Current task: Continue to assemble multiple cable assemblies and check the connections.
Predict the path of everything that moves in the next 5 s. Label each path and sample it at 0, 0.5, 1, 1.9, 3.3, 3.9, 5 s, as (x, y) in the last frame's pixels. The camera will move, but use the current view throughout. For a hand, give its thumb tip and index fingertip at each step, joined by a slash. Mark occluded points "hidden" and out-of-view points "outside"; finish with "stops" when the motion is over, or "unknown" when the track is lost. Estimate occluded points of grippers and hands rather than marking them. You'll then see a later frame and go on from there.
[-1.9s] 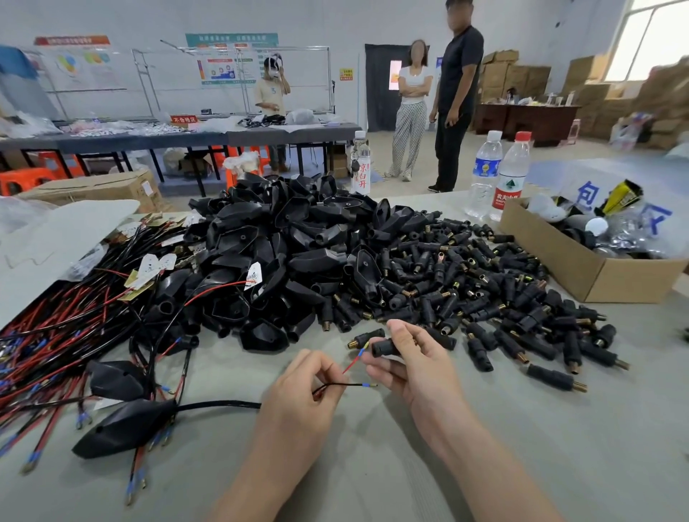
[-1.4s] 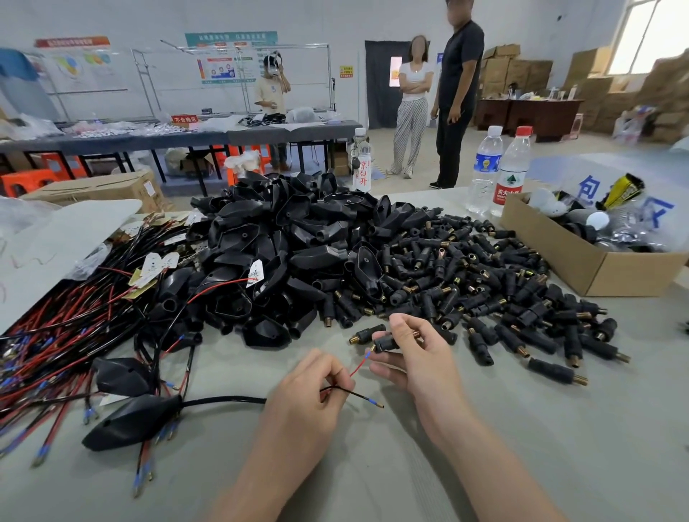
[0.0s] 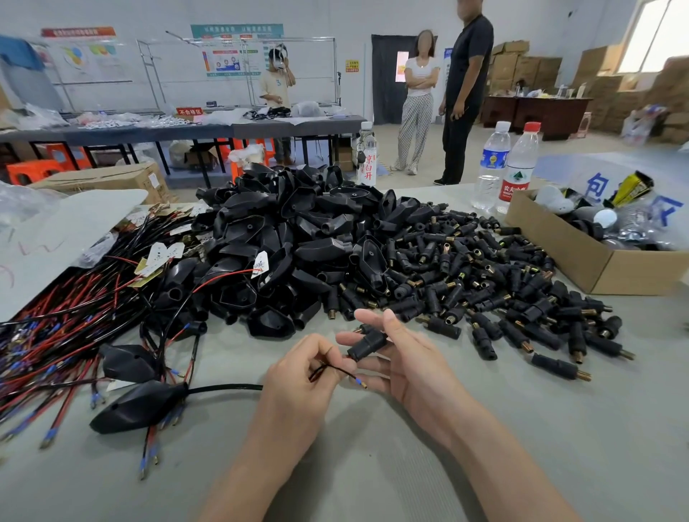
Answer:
black plastic lamp housing: (140, 406) (140, 406) (140, 406) (140, 406) (172, 395) stops
black rubber stem with brass thread: (367, 344) (365, 346) (354, 342) (344, 355) (365, 333) (364, 331) (359, 335)
red and black cable with LED board: (258, 387) (258, 380) (241, 386) (288, 374) (296, 350) (303, 355) (306, 360)
left hand: (340, 366)/(342, 366) (337, 362)/(341, 368) (328, 338)/(312, 354) (266, 314)/(296, 309) (328, 346)/(328, 345) (326, 355)/(328, 356) (329, 354)/(330, 362)
right hand: (384, 310)/(352, 314) (382, 311)/(352, 315) (370, 315)/(339, 321) (360, 323)/(332, 336) (387, 313)/(358, 309) stops

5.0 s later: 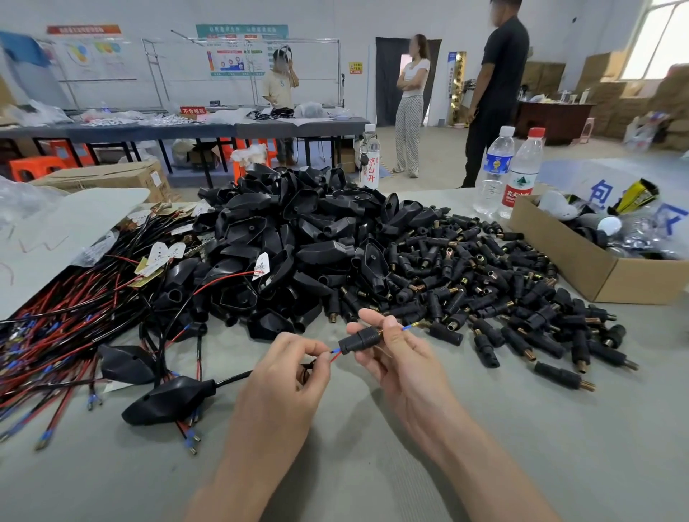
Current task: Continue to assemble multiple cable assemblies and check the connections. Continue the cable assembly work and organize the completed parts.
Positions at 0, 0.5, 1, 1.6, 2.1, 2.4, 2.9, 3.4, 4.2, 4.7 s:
red and black cable with LED board: (306, 365) (251, 372) (248, 370) (246, 367) (242, 370) (245, 366) (251, 363) (257, 366) (305, 367) (304, 372)
left hand: (330, 359)/(330, 367) (326, 353)/(332, 353) (330, 347)/(327, 345) (331, 340)/(322, 349) (323, 345)/(327, 354) (323, 344)/(323, 344) (328, 346)/(328, 342) (337, 351)/(341, 352) (341, 365)/(344, 337) (342, 364)/(341, 341)
right hand: (387, 318)/(358, 317) (385, 320)/(357, 315) (389, 318)/(360, 314) (385, 321)/(357, 318) (376, 328)/(346, 319) (385, 322)/(358, 313) (384, 321)/(355, 315) (390, 317)/(351, 328) (389, 316)/(365, 314) (378, 320)/(358, 317)

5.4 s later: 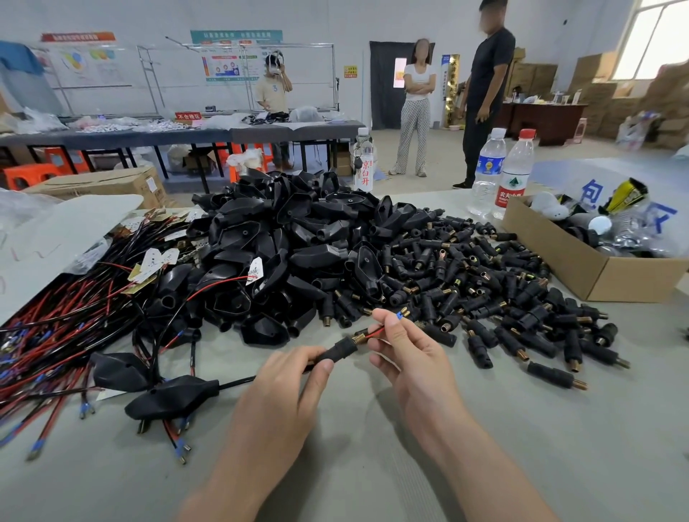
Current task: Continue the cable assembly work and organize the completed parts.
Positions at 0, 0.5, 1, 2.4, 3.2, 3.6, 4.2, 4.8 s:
black plastic lamp housing: (173, 397) (180, 397) (193, 378) (209, 374) (216, 380) (217, 376) (223, 378) (226, 384)
black rubber stem with brass thread: (340, 351) (350, 349) (354, 343) (357, 348) (365, 339) (366, 339) (369, 337) (354, 343)
red and black cable with LED board: (308, 367) (320, 362) (326, 358) (326, 365) (332, 354) (333, 352) (337, 353) (386, 326)
left hand: (329, 367)/(334, 365) (319, 368)/(321, 370) (313, 364)/(307, 381) (330, 367)/(330, 372) (320, 366)/(319, 368) (318, 361)/(318, 364) (323, 365)/(323, 366) (328, 366)/(327, 369)
right hand: (388, 318)/(367, 313) (397, 315)/(380, 312) (407, 313)/(390, 310) (369, 328)/(357, 332) (379, 321)/(367, 323) (379, 321)/(365, 321) (387, 312)/(369, 321) (369, 322)/(347, 321)

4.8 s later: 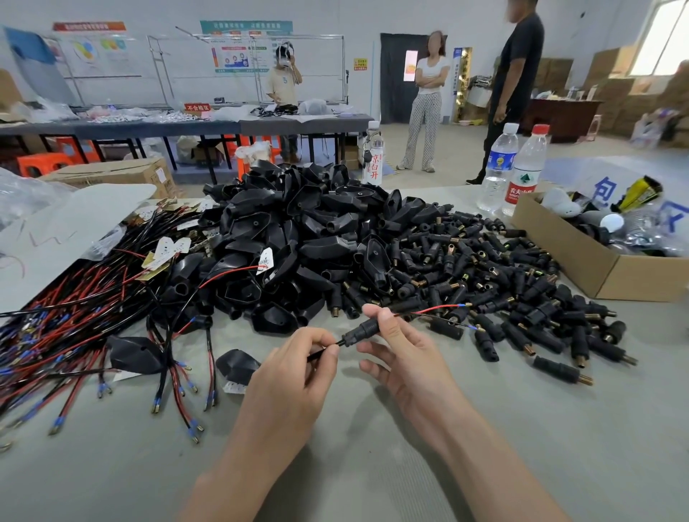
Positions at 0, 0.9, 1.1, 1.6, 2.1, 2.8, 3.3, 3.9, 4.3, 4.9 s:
black plastic lamp housing: (238, 367) (247, 359) (247, 358) (307, 361) (313, 361) (321, 362) (329, 373) (337, 377) (338, 377) (316, 355)
black rubber stem with brass thread: (362, 332) (369, 328) (360, 331) (376, 322) (373, 320) (365, 330) (380, 331) (374, 336) (376, 338) (364, 330)
red and black cable with LED board: (394, 315) (403, 312) (404, 311) (417, 304) (428, 305) (431, 305) (452, 295) (458, 298) (456, 301) (431, 305)
left hand: (336, 353)/(335, 356) (332, 352)/(333, 353) (332, 347)/(332, 349) (333, 350)/(334, 346) (342, 353)/(336, 332) (346, 358)/(335, 338) (353, 369)/(345, 347) (328, 355)/(346, 362) (329, 353)/(345, 361) (334, 347)/(331, 333)
right hand: (377, 312)/(355, 310) (383, 309)/(365, 304) (375, 313)/(356, 307) (390, 305)/(371, 297) (392, 304)/(369, 297) (395, 302)/(360, 305) (404, 298)/(389, 297) (410, 295)/(396, 306) (422, 296)/(405, 303) (380, 317)/(373, 309)

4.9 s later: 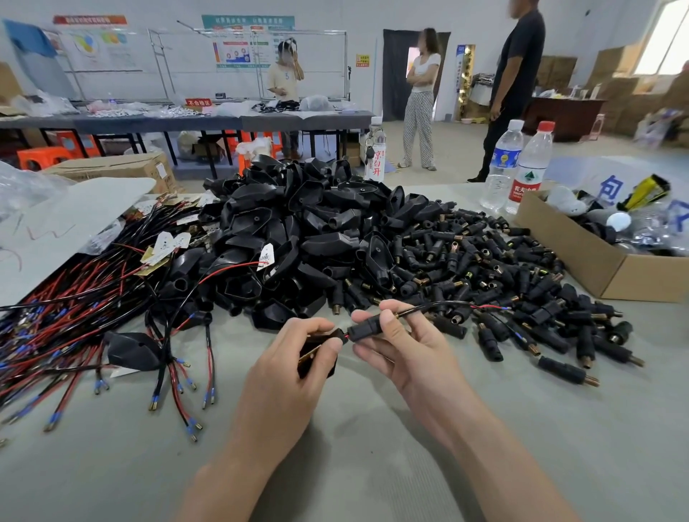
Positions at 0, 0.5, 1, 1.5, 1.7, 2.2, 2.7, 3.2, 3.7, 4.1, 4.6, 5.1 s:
black plastic lamp housing: (318, 353) (323, 351) (322, 355) (321, 359) (319, 359) (318, 357) (323, 360) (314, 355) (325, 370) stops
black rubber stem with brass thread: (367, 328) (368, 326) (366, 329) (363, 332) (363, 332) (363, 332) (370, 335) (367, 326) (369, 327) (365, 337) (361, 341) (358, 342)
red and black cable with LED board: (436, 303) (440, 298) (442, 299) (445, 297) (444, 296) (451, 297) (459, 305) (444, 307) (443, 297) (435, 296) (427, 299) (421, 299)
left hand: (336, 345)/(333, 331) (347, 353)/(340, 330) (346, 354)/(341, 335) (347, 358)/(341, 342) (347, 358)/(342, 341) (346, 360)/(343, 339) (351, 358)/(350, 341) (343, 348)/(344, 335) (337, 339)/(350, 346) (341, 346)/(351, 364) (343, 348)/(351, 350) (342, 346)/(352, 345)
right hand: (384, 315)/(376, 307) (384, 307)/(376, 303) (381, 310)/(371, 308) (380, 308)/(369, 308) (383, 308)/(371, 308) (380, 311)/(371, 308) (385, 307)/(373, 315) (373, 331)/(373, 302) (374, 337)/(368, 305) (366, 346)/(358, 317) (375, 315)/(343, 319) (365, 318)/(335, 319)

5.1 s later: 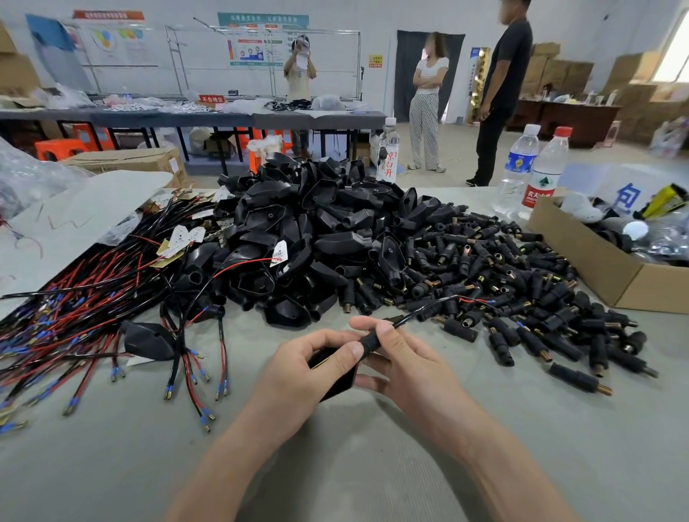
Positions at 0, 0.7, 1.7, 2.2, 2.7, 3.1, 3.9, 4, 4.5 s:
black plastic lamp housing: (336, 372) (337, 369) (349, 364) (353, 369) (359, 375) (361, 373) (361, 362) (362, 355) (349, 338)
black rubber stem with brass thread: (371, 341) (371, 339) (386, 342) (393, 347) (396, 347) (399, 349) (404, 341) (403, 339) (396, 325)
red and black cable with LED board: (436, 301) (431, 296) (458, 318) (461, 316) (460, 312) (460, 316) (467, 323) (467, 323) (469, 309)
left hand: (356, 345)/(365, 344) (358, 346)/(363, 339) (341, 360)/(343, 362) (343, 362)/(348, 362) (341, 371)/(348, 376) (359, 379)/(362, 380) (356, 376)/(365, 367) (359, 375)/(362, 365) (345, 335)/(352, 318)
right hand: (379, 318)/(348, 317) (386, 319)/(362, 318) (417, 313)/(414, 321) (418, 315)/(411, 325) (409, 322)/(407, 321) (410, 324)/(412, 325) (441, 317)/(433, 319) (443, 317)/(435, 319) (438, 306)/(431, 306)

